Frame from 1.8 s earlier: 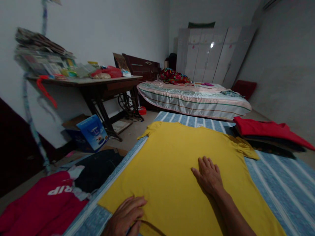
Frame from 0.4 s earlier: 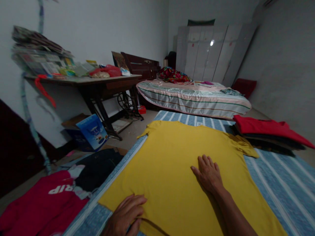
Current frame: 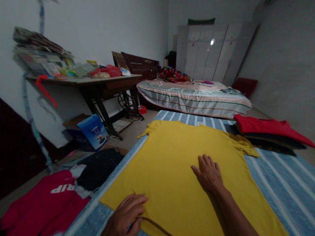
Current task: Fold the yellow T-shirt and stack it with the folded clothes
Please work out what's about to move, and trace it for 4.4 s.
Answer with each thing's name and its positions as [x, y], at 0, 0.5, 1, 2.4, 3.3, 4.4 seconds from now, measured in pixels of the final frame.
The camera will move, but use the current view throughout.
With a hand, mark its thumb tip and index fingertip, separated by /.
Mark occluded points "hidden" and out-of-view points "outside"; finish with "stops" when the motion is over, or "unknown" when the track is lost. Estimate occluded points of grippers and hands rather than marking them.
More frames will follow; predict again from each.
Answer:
left hand: [138, 217]/[144, 214] [138, 217]/[144, 214] [138, 218]/[144, 214] [137, 219]/[141, 219] [135, 219]/[138, 223] [135, 221]/[139, 221]

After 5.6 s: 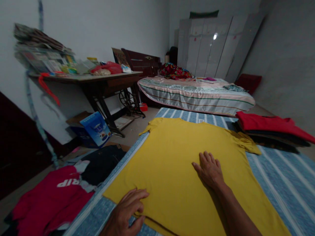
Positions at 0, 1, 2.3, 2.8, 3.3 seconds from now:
left hand: [138, 213]/[141, 214] [140, 216]/[141, 216] [141, 212]/[140, 214] [141, 213]/[140, 215] [145, 186]/[143, 174]
right hand: [195, 164]/[201, 155] [195, 164]/[200, 155] [176, 202]/[176, 179] [166, 213]/[166, 201] [167, 215]/[166, 201]

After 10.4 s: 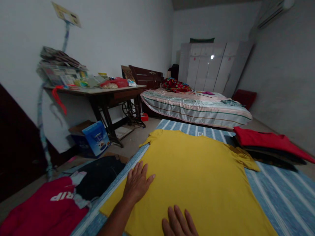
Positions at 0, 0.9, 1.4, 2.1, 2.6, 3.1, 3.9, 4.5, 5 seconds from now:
left hand: [152, 176]/[146, 166] [153, 175]/[147, 164] [154, 174]/[148, 164] [179, 188]/[174, 172] [197, 214]/[190, 188] unknown
right hand: [163, 229]/[163, 222] outside/[164, 222] [203, 235]/[208, 208] [231, 224]/[241, 205] outside/[245, 230] outside/[245, 229] outside/[244, 230] outside/[245, 230] outside/[247, 230]

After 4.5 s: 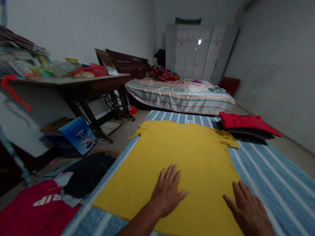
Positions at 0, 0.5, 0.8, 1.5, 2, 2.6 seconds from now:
right hand: [237, 208]/[226, 196] [236, 207]/[227, 196] [236, 207]/[225, 196] [232, 204]/[230, 192] stops

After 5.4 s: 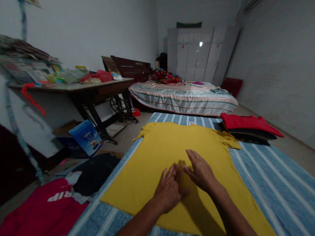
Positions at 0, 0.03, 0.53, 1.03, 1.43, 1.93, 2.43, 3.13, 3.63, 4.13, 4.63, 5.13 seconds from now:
left hand: [187, 192]/[182, 170] [186, 192]/[182, 170] [179, 177]/[176, 164] [157, 146]/[154, 141] [148, 142]/[149, 140] [138, 138]/[142, 138] stops
right hand: [184, 166]/[187, 152] [184, 166]/[188, 152] [184, 168]/[191, 158] [205, 156]/[205, 150] [218, 152]/[216, 150] [222, 152]/[216, 151] [222, 151]/[215, 151] [222, 151]/[215, 151] [222, 151]/[215, 151] stops

